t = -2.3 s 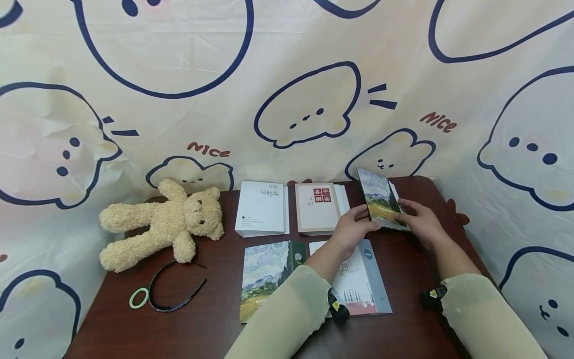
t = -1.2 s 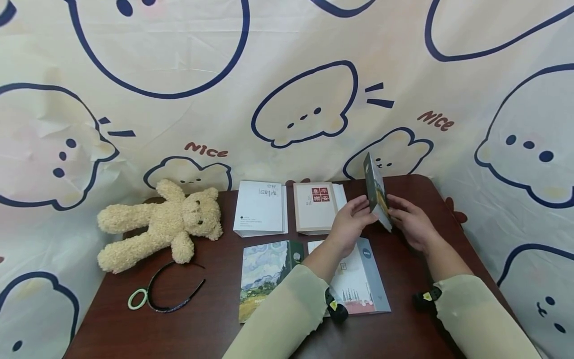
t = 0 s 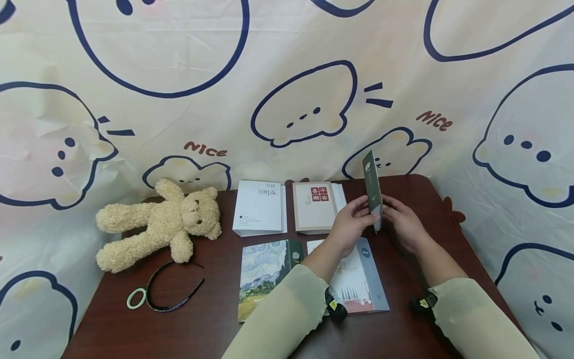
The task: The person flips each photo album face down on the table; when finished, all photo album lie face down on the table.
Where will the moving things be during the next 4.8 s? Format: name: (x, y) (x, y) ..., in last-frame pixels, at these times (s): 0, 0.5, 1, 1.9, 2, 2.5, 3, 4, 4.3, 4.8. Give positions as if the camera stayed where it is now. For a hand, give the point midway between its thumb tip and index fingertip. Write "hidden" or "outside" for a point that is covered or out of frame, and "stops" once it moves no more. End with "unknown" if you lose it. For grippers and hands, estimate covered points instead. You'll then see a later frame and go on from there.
green photo album with landscape painting cover: (372, 187) (376, 187) (378, 187) (382, 186) (383, 186) (383, 190) (381, 193) (383, 202) stops
left hand: (368, 205) (372, 206) (374, 206) (379, 213) (379, 215) (378, 217) (377, 219) (379, 222) stops
right hand: (375, 199) (380, 195) (380, 194) (390, 191) (392, 190) (399, 191) (406, 195) (412, 209) stops

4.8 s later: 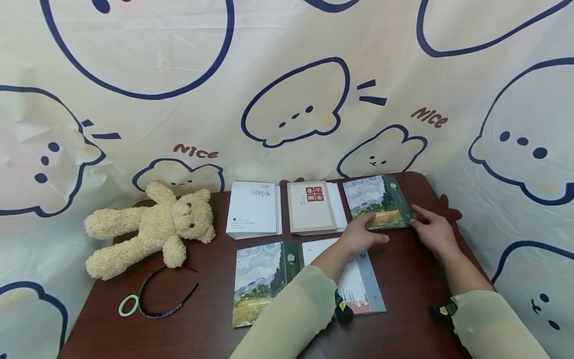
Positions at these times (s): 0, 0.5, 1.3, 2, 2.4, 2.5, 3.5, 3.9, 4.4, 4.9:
left hand: (378, 225) (376, 224) (353, 218) (328, 213) (311, 211) (308, 211) (291, 209) (290, 211) (288, 211) (286, 208)
right hand: (408, 212) (406, 213) (365, 205) (337, 207) (325, 212) (324, 212) (320, 213) (321, 213) (319, 215) (314, 216)

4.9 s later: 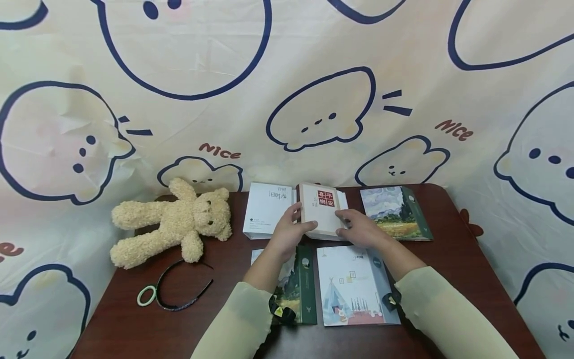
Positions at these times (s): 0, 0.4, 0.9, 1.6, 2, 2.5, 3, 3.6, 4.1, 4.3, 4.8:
beige photo album with red characters: (322, 211) (321, 209) (321, 207) (315, 205) (313, 202) (312, 201) (315, 200) (322, 199) (329, 200) (332, 200) (337, 202)
left hand: (303, 212) (302, 209) (302, 208) (302, 206) (303, 206) (304, 204) (311, 204) (318, 208) (325, 212) (327, 214) (328, 219)
right hand: (331, 221) (328, 220) (325, 220) (318, 219) (317, 219) (311, 215) (316, 201) (322, 193) (332, 193) (335, 193) (342, 197)

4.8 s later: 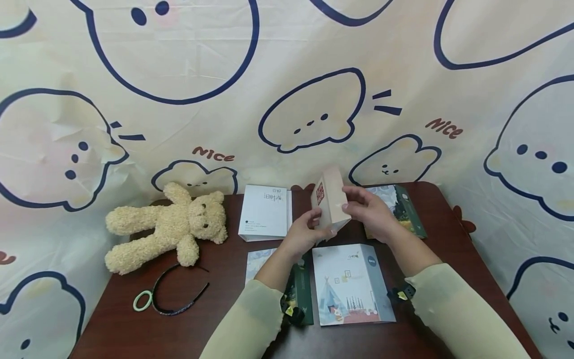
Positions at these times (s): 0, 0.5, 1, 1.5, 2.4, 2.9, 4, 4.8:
left hand: (323, 219) (323, 222) (321, 222) (317, 222) (315, 224) (314, 223) (301, 220) (268, 216)
right hand: (336, 197) (344, 201) (349, 203) (349, 208) (349, 214) (347, 218) (328, 215) (303, 217)

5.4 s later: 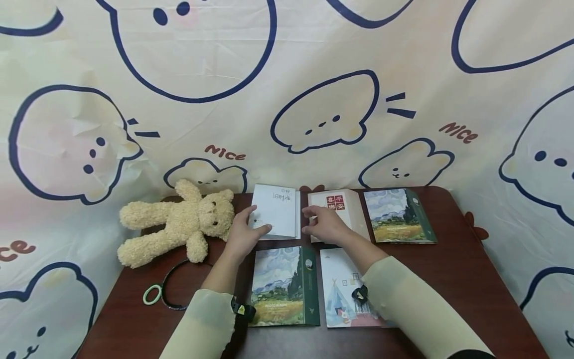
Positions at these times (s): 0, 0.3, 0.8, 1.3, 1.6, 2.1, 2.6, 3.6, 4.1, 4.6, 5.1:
white photo album with black writing: (275, 211) (275, 211) (275, 211) (273, 211) (271, 211) (267, 211) (264, 209) (261, 206) stops
left hand: (257, 216) (251, 219) (248, 223) (251, 224) (249, 225) (244, 224) (244, 221) (245, 215) (248, 214) (252, 212) (256, 211)
right hand: (297, 220) (290, 223) (282, 230) (281, 231) (280, 232) (275, 233) (272, 232) (267, 229) (263, 222) (265, 212) (269, 207)

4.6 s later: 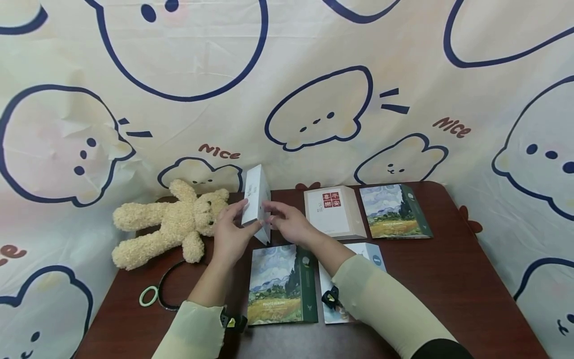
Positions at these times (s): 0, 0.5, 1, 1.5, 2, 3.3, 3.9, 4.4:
white photo album with black writing: (257, 202) (259, 201) (267, 201) (275, 204) (280, 206) (276, 208) (273, 209) (272, 211)
left hand: (248, 211) (252, 210) (260, 214) (266, 219) (269, 221) (268, 224) stops
right hand: (261, 211) (265, 205) (272, 202) (281, 203) (289, 204) (290, 212) (288, 218) (290, 222)

